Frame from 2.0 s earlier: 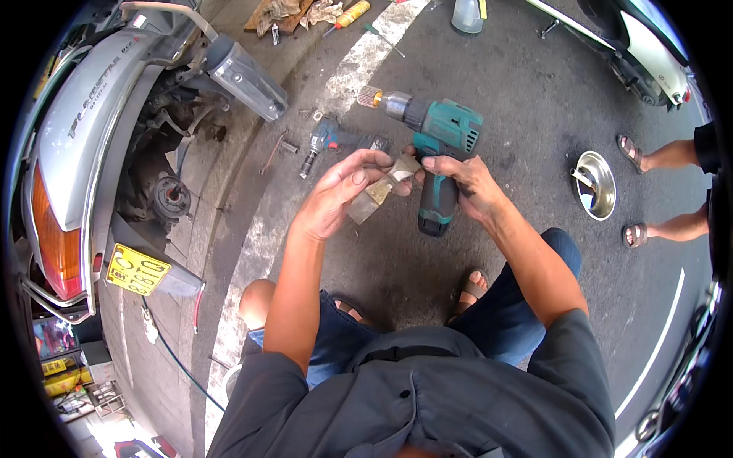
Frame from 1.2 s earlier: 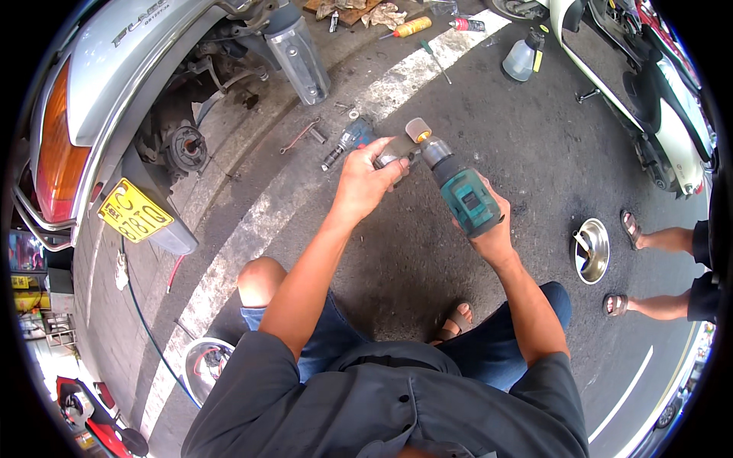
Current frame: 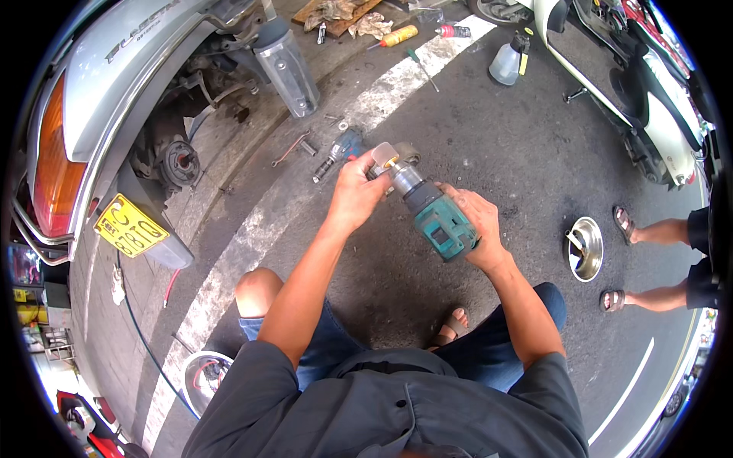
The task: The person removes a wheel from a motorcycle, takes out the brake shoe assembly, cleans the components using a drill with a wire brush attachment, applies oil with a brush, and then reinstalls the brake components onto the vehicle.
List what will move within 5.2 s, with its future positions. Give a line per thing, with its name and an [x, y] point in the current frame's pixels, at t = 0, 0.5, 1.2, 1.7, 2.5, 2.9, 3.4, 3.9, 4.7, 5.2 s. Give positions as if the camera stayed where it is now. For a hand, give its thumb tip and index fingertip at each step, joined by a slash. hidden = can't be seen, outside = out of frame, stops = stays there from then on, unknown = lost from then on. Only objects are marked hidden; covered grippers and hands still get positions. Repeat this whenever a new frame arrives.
teal cordless drill with brush attachment: [439, 218] [440, 221] [448, 219] [461, 205] [470, 198] [463, 202] [449, 200] [444, 203] [470, 195] [444, 208]
ring-shaped brake shoe assembly: [396, 160] [393, 162] [396, 160] [392, 160] [402, 173] [394, 164] [386, 161] [384, 165] [412, 283] [412, 283]
left hand: [397, 173]/[394, 153] [396, 172]/[394, 153] [401, 173]/[398, 151] [400, 171]/[397, 149] [405, 173]/[393, 159] [395, 168]/[379, 155] [389, 164]/[376, 153] [390, 167]/[377, 158] [408, 187]/[420, 173] [382, 136]/[404, 138]
right hand: [444, 220]/[442, 185] [446, 224]/[443, 185] [451, 223]/[448, 186] [459, 215]/[461, 178] [462, 215]/[470, 176] [453, 220]/[464, 179] [444, 216]/[453, 176] [442, 222]/[450, 181] [459, 221]/[447, 185] [442, 218]/[419, 207]

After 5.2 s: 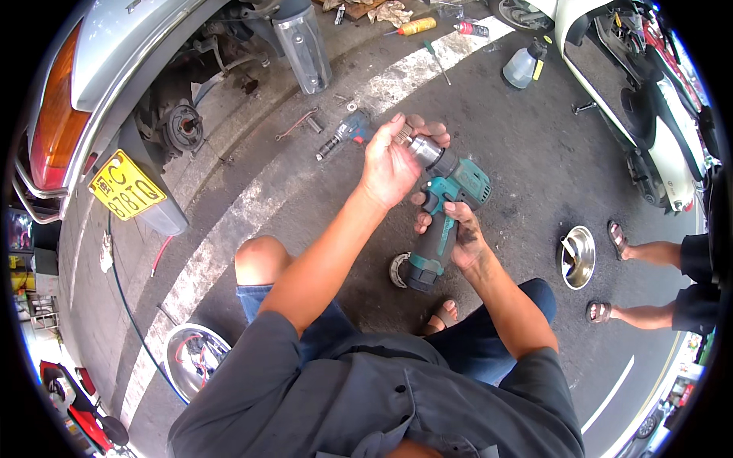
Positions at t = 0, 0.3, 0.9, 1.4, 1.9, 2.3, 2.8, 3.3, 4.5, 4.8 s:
teal cordless drill with brush attachment: [450, 195] [443, 197] [430, 199] [437, 180] [447, 185] [423, 188] [435, 169] [495, 174] [452, 183] [445, 179]
ring-shaped brake shoe assembly: [402, 270] [402, 270] [402, 270] [402, 270] [400, 273] [403, 272] [400, 187] [411, 144] [399, 122] [390, 127]
left hand: [396, 117]/[418, 121] [414, 124]/[424, 119] [436, 144]/[429, 140] [397, 166]/[407, 166] [395, 272]/[388, 251] [391, 264]/[387, 245] [380, 197]/[382, 181] [394, 151]/[392, 133] [380, 130]/[373, 115] [385, 130]/[379, 118]
right hand: [447, 204]/[424, 191] [474, 194]/[424, 195] [433, 210]/[414, 201] [430, 190]/[413, 180] [430, 211]/[429, 192] [418, 223]/[426, 207] [428, 208]/[443, 167] [474, 189]/[479, 163] [434, 203]/[454, 154] [434, 198]/[454, 152]

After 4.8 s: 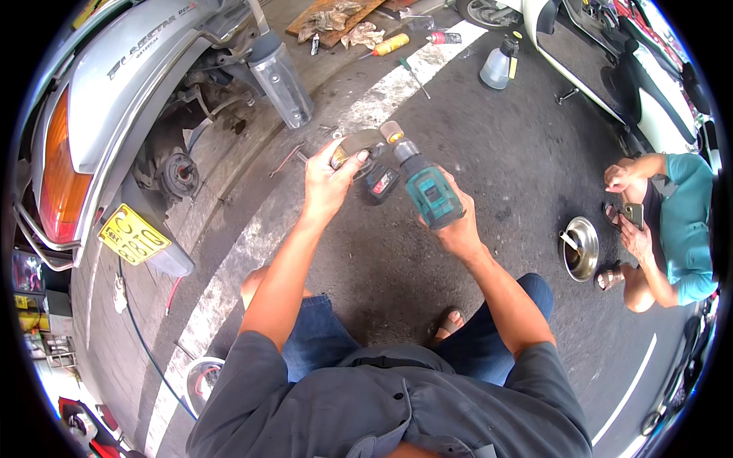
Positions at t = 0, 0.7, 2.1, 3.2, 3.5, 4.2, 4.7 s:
teal cordless drill with brush attachment: [428, 191] [422, 196] [422, 194] [411, 211] [411, 213] [394, 215] [417, 193]
right hand: [421, 210]/[433, 164] [416, 212]/[421, 169] [425, 203]/[426, 172] [417, 214]/[412, 177] [417, 213]/[411, 175] [406, 221]/[397, 179] [421, 202]/[425, 163]

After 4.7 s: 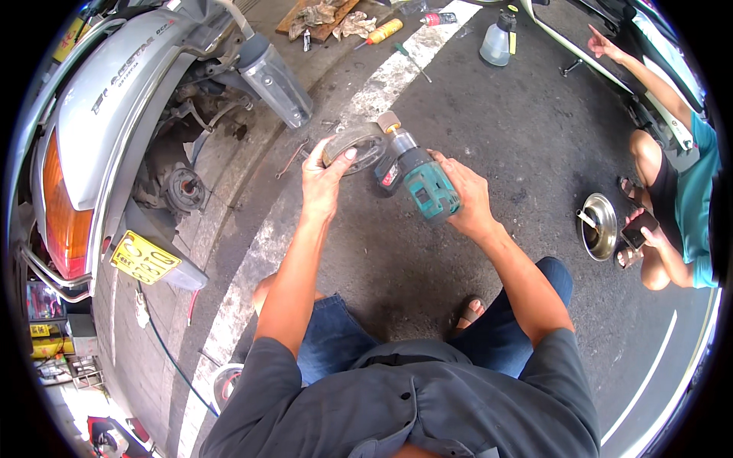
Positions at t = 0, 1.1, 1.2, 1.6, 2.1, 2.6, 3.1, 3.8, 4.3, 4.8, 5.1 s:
teal cordless drill with brush attachment: [426, 184] [415, 190] [409, 193] [416, 189] [420, 172] [460, 202] [429, 227] stops
ring-shaped brake shoe assembly: [355, 149] [357, 149] [360, 149] [360, 151] [327, 158] [321, 158] [355, 197] [409, 174] [418, 170] [406, 171] [415, 178]
left hand: [355, 152]/[349, 135] [365, 155]/[360, 139] [367, 156]/[363, 141] [369, 154]/[363, 140] [319, 147]/[319, 141] [304, 138]/[315, 139] [341, 163]/[353, 172] [363, 157]/[387, 161] [381, 146]/[398, 153] [381, 151]/[396, 146] [377, 144]/[403, 156]
right hand: [431, 193]/[431, 153] [426, 195]/[421, 155] [421, 199]/[413, 158] [430, 201]/[422, 158] [422, 191]/[425, 166] [457, 211]/[472, 194] [354, 166]/[353, 165] [423, 139]/[412, 140] [433, 133]/[427, 144] [407, 174]/[413, 153] [449, 152]/[424, 154]

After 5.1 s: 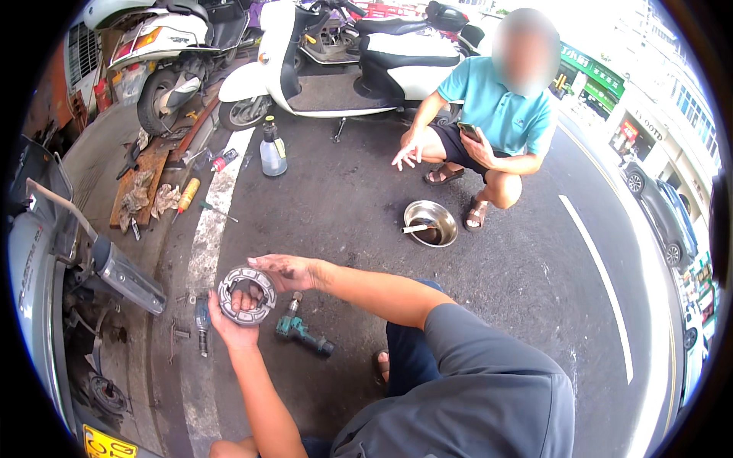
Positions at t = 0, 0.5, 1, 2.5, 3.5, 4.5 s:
left hand: [210, 287]/[229, 285] [222, 279]/[235, 279] [214, 281]/[231, 275] [222, 288]/[224, 285] [212, 285]/[221, 287] [228, 283]/[232, 283]
right hand: [254, 262]/[242, 275] [239, 279]/[244, 271] [239, 275]/[238, 270] [234, 290]/[235, 281] [253, 295]/[250, 277] [268, 308]/[246, 290]

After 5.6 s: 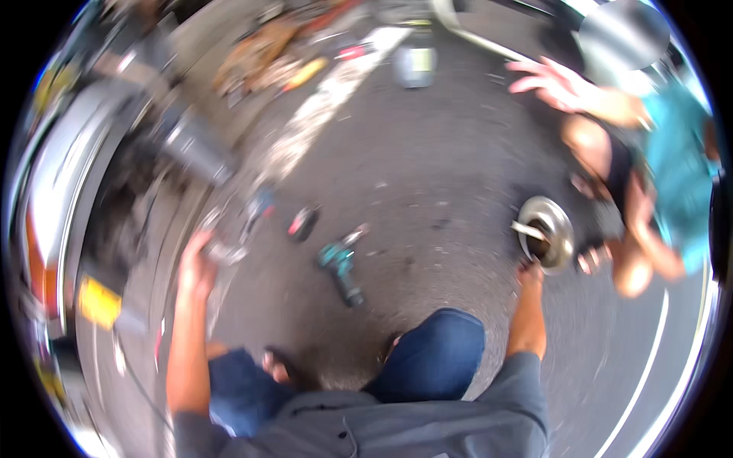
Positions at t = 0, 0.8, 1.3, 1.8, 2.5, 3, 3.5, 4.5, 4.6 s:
ring-shaped brake shoe assembly: [226, 235] [206, 231] [171, 221] [155, 269] [158, 265] [159, 260] [174, 246] stops
small steel bowl of oil: [544, 235] [376, 196] [263, 262] [253, 264] stops
wooden-handled paintbrush: [529, 231] [529, 231] [529, 231] [281, 280] [301, 279] [307, 264] [301, 263] [292, 271] [290, 275]
left hand: [209, 233]/[216, 222] [183, 213]/[204, 188] [152, 208]/[162, 198] [139, 254]/[150, 251] [139, 258]/[148, 241] [134, 246]/[149, 236] [149, 226]/[171, 222] stops
right hand: [535, 255]/[531, 256] [422, 206]/[424, 213] [299, 254]/[301, 256] [258, 291]/[261, 274] [284, 296]/[279, 279] [262, 286]/[263, 280] [239, 288]/[243, 283] stops

